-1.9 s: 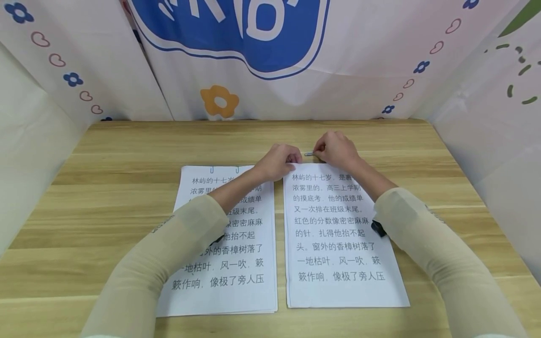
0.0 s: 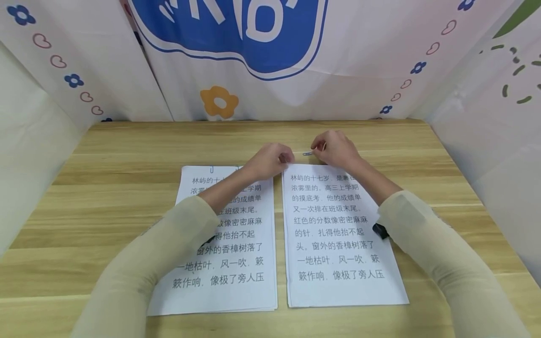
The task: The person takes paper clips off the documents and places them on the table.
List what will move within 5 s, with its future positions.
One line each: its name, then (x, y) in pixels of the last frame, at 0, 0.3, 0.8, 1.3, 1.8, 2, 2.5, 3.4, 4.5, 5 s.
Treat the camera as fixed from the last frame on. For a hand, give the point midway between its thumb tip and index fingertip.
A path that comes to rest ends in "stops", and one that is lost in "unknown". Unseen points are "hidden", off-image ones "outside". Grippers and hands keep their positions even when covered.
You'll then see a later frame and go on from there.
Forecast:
left hand: (282, 164) (272, 164) (247, 160) (221, 158) (204, 163) (200, 165) (196, 167) (192, 165) stops
right hand: (305, 151) (301, 154) (286, 160) (272, 162) (262, 163) (260, 164) (257, 166) (253, 165) (252, 164) (246, 163)

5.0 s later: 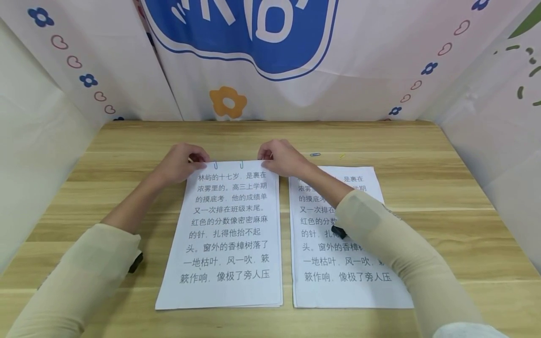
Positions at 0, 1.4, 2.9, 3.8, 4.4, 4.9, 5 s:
left hand: (200, 164) (221, 157) (236, 160) stops

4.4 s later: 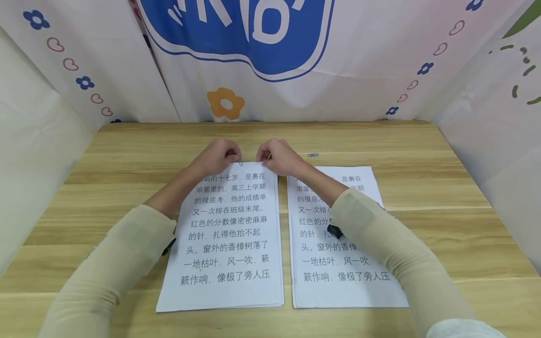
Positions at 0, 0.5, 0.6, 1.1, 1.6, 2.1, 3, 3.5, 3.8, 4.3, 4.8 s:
green paper clip: (240, 163) (241, 164) (241, 164) (241, 164) (242, 162) (242, 161) (250, 155) (253, 154) stops
left hand: (232, 159) (232, 160) (232, 161) (232, 161) (232, 161) (231, 158) (238, 154) (241, 153) stops

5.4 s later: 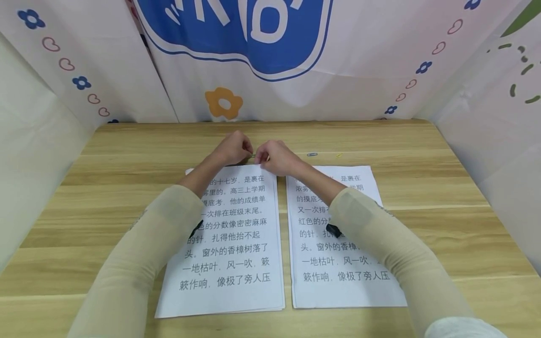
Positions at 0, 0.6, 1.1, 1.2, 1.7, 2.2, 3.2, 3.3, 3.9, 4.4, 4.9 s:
left hand: (243, 154) (243, 157) (237, 159) (235, 160) (223, 163) (212, 166) (208, 166) stops

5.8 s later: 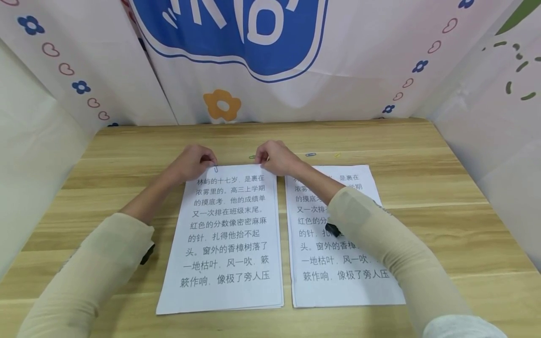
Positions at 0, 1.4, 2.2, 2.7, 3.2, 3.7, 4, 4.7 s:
blue paper clip: (216, 169) (216, 168) (215, 167) (215, 168) (215, 167) (213, 164) (213, 163) (220, 159)

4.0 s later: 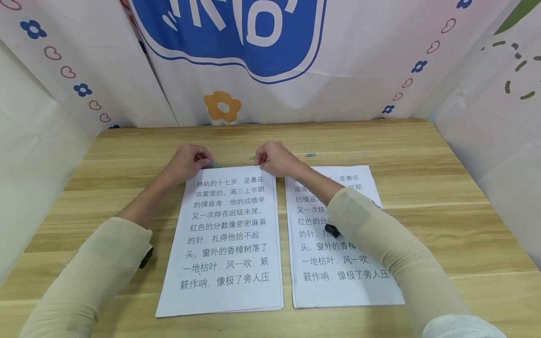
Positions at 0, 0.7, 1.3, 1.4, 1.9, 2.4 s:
blue paper clip: (213, 164) (220, 160) (225, 159) stops
left hand: (204, 162) (210, 159) (214, 157) stops

